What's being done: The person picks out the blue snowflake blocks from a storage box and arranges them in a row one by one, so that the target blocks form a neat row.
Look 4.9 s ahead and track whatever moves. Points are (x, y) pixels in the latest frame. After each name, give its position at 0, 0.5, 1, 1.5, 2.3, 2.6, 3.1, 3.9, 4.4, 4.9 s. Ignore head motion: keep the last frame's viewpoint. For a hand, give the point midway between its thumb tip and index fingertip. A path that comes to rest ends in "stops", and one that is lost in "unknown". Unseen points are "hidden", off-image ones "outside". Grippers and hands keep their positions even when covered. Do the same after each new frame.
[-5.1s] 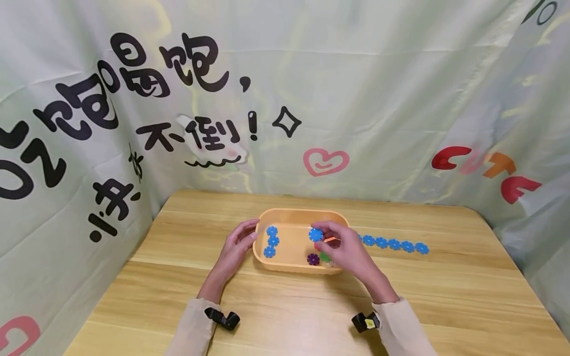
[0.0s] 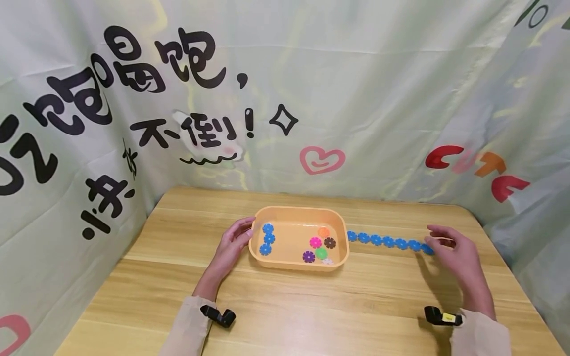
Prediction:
right hand: (433, 234) (404, 224) (370, 223) (338, 234) (290, 237) (283, 237) (275, 240) (273, 244) (268, 253) (271, 253)

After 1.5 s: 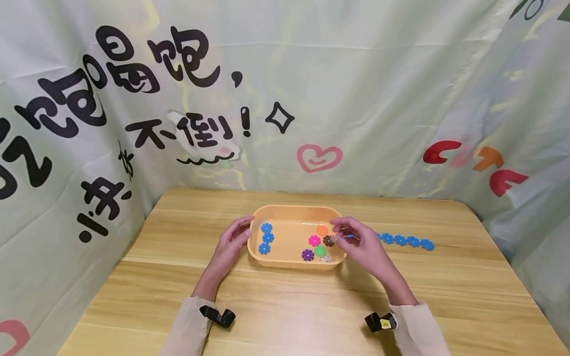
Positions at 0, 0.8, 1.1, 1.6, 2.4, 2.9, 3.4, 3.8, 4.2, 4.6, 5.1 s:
blue snowflake block: (265, 248) (265, 248) (265, 248) (265, 248) (265, 248) (265, 248) (265, 252) (264, 243) (268, 234) (276, 232) (294, 231)
right hand: (336, 232) (289, 236) (281, 235) (274, 239) (272, 243) (267, 252) (269, 252) (273, 246) (272, 234) (279, 231) (296, 231)

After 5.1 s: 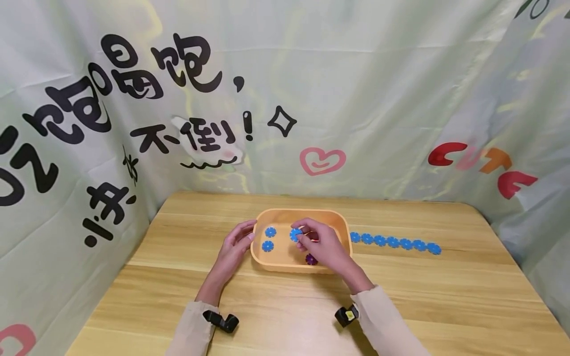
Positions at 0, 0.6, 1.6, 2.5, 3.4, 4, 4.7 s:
blue snowflake block: (297, 234) (308, 236) (355, 226) (415, 223) (453, 242) (452, 251) (448, 251)
right hand: (299, 235) (311, 239) (360, 227) (421, 224) (461, 243) (461, 251) (459, 250)

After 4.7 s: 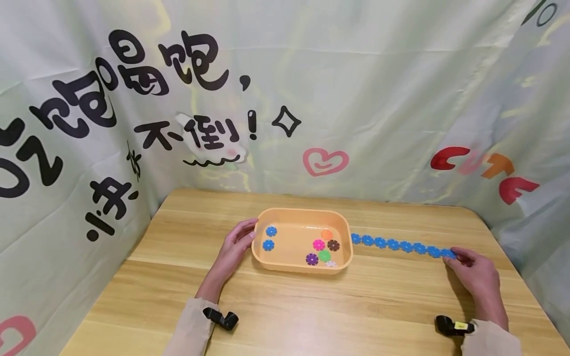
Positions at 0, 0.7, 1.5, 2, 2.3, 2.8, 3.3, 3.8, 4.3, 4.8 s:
right hand: (459, 253) (452, 246) (412, 226) (376, 227) (354, 232) (322, 244) (293, 238) (277, 243) (273, 247) (274, 249)

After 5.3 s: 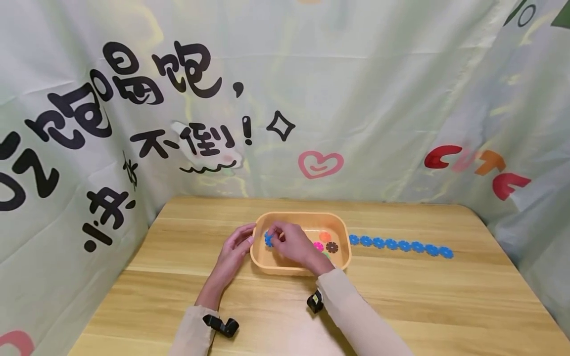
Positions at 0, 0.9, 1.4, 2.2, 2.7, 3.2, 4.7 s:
blue snowflake block: (269, 239) (286, 238) (299, 236) (323, 233) (340, 232) (358, 227) (427, 223)
right hand: (275, 240) (289, 237) (303, 236) (327, 235) (344, 234) (363, 229) (435, 225)

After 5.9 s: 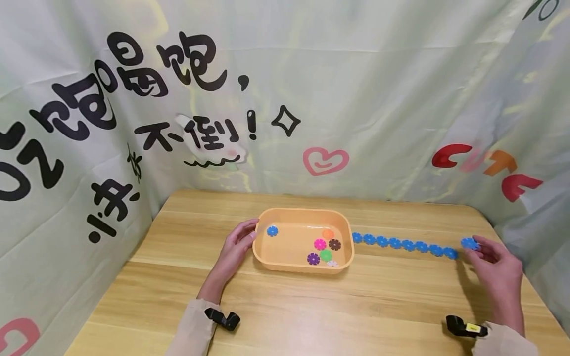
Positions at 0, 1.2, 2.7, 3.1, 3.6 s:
blue snowflake block: (470, 244) (467, 256) stops
right hand: (474, 244) (477, 256) (419, 228) (394, 225) (354, 229)

